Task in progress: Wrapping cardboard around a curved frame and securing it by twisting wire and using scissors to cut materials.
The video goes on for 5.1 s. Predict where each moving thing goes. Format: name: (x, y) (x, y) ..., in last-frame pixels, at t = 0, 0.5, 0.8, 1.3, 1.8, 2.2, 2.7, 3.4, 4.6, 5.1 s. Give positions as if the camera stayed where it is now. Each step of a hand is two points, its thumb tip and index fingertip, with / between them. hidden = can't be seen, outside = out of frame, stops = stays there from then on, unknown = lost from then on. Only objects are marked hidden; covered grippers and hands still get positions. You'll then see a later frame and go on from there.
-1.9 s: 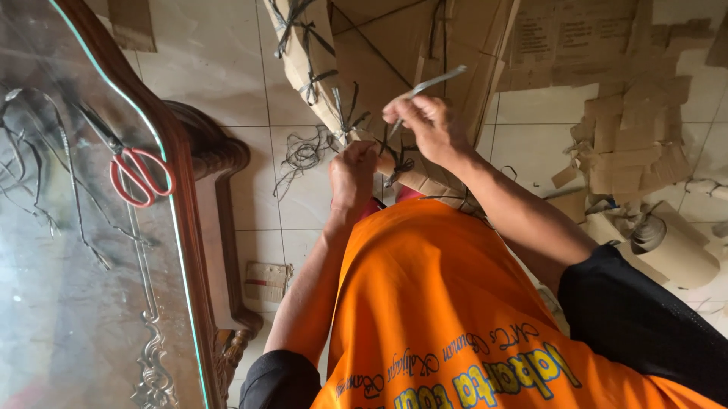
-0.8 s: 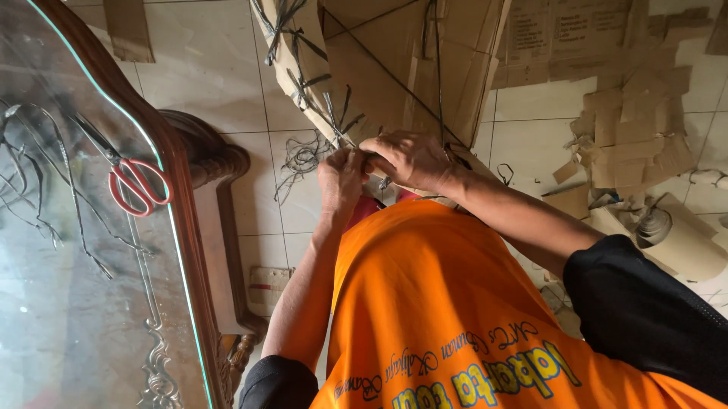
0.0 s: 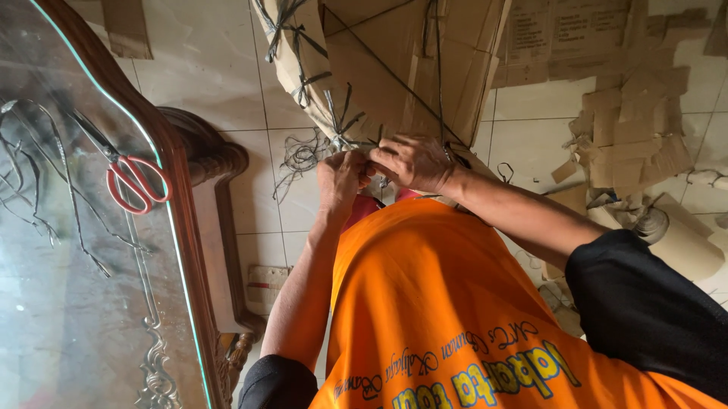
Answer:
red-handled scissors: (121, 167) (121, 167) (121, 167) (121, 167) (121, 167) (121, 167) (121, 167) (95, 165) (439, 106) (428, 175)
long dark tying string: (366, 159) (361, 153) (360, 155) (363, 154) (377, 147) (375, 146) stops
left hand: (359, 155)/(369, 162) (365, 167)/(348, 150) (352, 170)/(357, 166) (369, 171)/(367, 169) (357, 182)/(359, 187) (355, 172)/(362, 184) (355, 181)/(359, 187) (175, 189)/(131, 191) (381, 167)/(383, 155) (353, 138)/(356, 133)
right hand: (374, 163)/(377, 161) (377, 162)/(376, 169) (371, 164)/(367, 168) (368, 164)/(370, 170) (392, 124)/(397, 128) (393, 119)/(400, 127) (394, 116)/(400, 119) (400, 75)/(395, 61) (406, 112)/(421, 74) (410, 177)/(399, 185)

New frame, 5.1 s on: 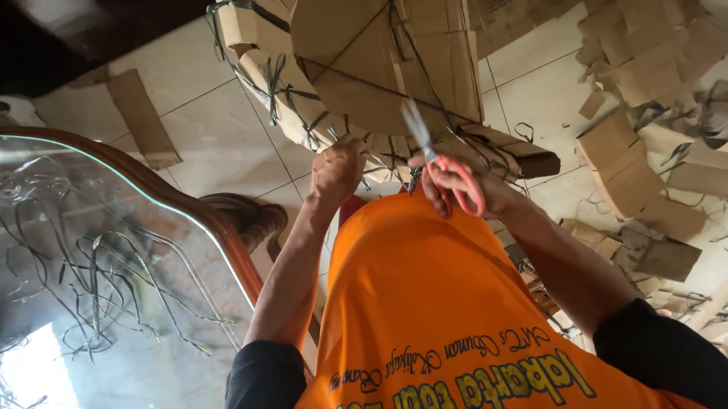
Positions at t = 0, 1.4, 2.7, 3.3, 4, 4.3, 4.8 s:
red-handled scissors: (438, 165) (396, 193) (351, 177) (247, 255) (197, 272) stops
long dark tying string: (381, 157) (362, 152) hidden hidden hidden hidden hidden
short dark tying string: hidden hidden (315, 183) hidden hidden hidden (286, 125)
left hand: (366, 158)/(367, 153) (356, 167)/(359, 166) (331, 190)/(339, 195) (272, 249)/(269, 247) (253, 255)/(255, 252) (244, 226)/(249, 225) (218, 112)/(236, 124)
right hand: (427, 172)/(420, 183) (384, 187)/(384, 202) (343, 199)/(346, 178) (243, 279)/(241, 258) (194, 298)/(172, 294) (226, 233)/(216, 203) (349, 134)/(344, 143)

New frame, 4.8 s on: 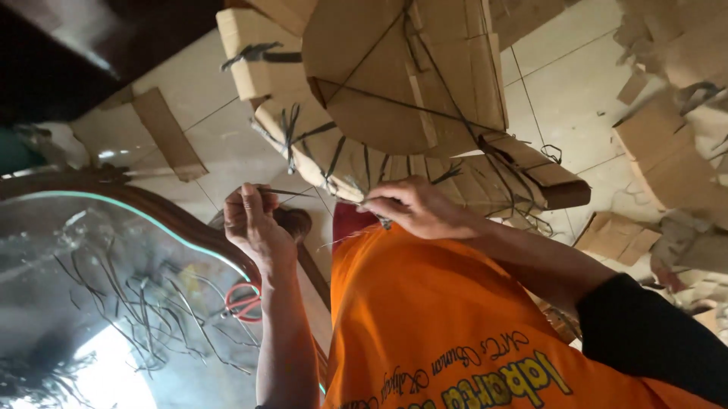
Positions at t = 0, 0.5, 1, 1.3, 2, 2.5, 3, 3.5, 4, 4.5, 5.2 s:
short dark tying string: (307, 195) (480, 30) (394, 28) (383, 42) (312, 15) (277, 1) outside outside outside outside outside
left hand: (243, 185)/(260, 192) (235, 131)/(252, 129) (182, 46)/(205, 56) (206, 30)/(225, 41) (272, 23)/(278, 39) outside outside outside outside outside outside
right hand: (369, 206)/(364, 213) (488, 59)/(476, 62) (406, 56)/(393, 55) (393, 69)/(387, 71) (311, 37)/(317, 41) (319, 48)/(323, 56) (312, 45)/(314, 58) outside/(288, 4) outside outside outside

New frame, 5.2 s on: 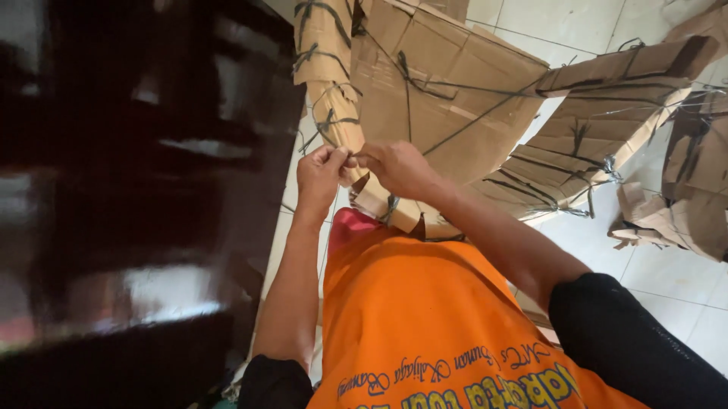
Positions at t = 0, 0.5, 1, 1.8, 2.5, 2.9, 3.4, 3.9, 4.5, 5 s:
left hand: (346, 152)/(351, 161) (344, 155)/(345, 163) (360, 165)/(354, 163) (315, 165)/(322, 170) (349, 148)/(350, 145) (351, 153)/(356, 154) (338, 154)/(349, 156) (343, 168)/(341, 151) (342, 167)/(333, 155) (325, 170)/(326, 158)
right hand: (362, 162)/(362, 162) (360, 163)/(355, 156) (338, 142)/(335, 154) (379, 133)/(380, 145) (363, 142)/(371, 147) (349, 135)/(356, 136) (359, 171)/(355, 164) (355, 170)/(347, 165) (349, 153)/(350, 147) (365, 125)/(359, 131)

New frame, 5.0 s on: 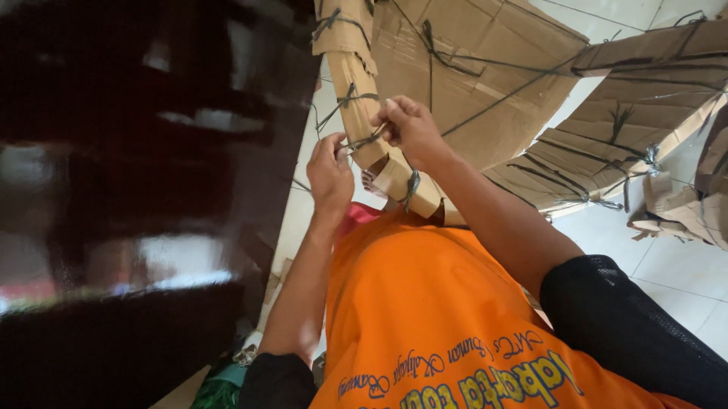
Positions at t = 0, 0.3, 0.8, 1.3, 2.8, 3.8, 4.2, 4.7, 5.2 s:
cardboard-wrapped curved chair frame: (483, 98) (483, 98) (483, 98) (483, 98) (483, 98) (517, 99) (539, 101) (530, 101) (528, 115)
left hand: (343, 151)/(345, 138) (336, 153)/(339, 159) (317, 149)/(319, 159) (318, 185)/(317, 186) (434, 234)/(428, 230) (596, 240)/(592, 235) (657, 273)/(653, 268) (689, 262)/(679, 256) (710, 213)/(700, 207)
right hand: (387, 103)/(381, 110) (399, 100)/(394, 109) (406, 97)/(398, 105) (499, 108)/(494, 101) (580, 132)/(572, 126) (613, 151)/(608, 144) (613, 158)/(609, 142) (625, 167)/(615, 153) (627, 171)/(611, 159)

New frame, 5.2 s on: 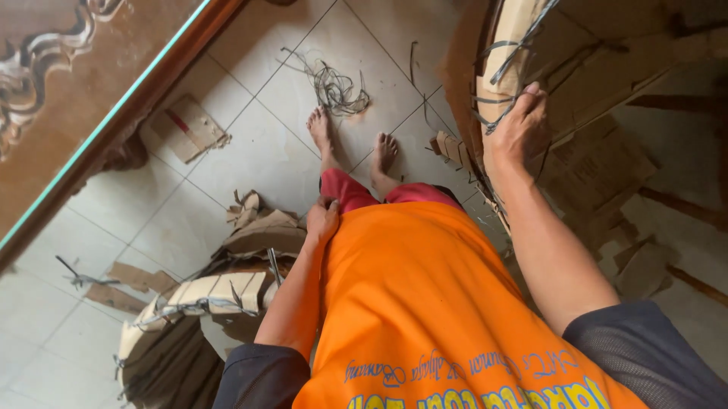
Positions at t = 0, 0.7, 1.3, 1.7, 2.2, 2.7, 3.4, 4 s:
cardboard-wrapped curved chair frame: (557, 62) (577, 58) (601, 45) (619, 44) (614, 50) (592, 81) (580, 134) (576, 151)
cardboard-wrapped curved chair frame: (205, 324) (205, 324) (205, 324) (205, 324) (205, 324) (205, 324) (308, 381) (319, 345)
left hand: (336, 201)/(335, 200) (336, 196)/(335, 195) (337, 176)/(336, 174) (336, 176)/(335, 175) (381, 246)/(378, 244) (401, 331)/(396, 329) (363, 326)/(370, 309) (372, 284)/(380, 271)
right hand: (538, 84)/(522, 94) (535, 86)/(520, 95) (537, 86)/(521, 98) (533, 90)/(523, 95) (540, 109)/(561, 89) (533, 199)/(550, 169) (516, 229)/(524, 202) (525, 229)/(522, 215)

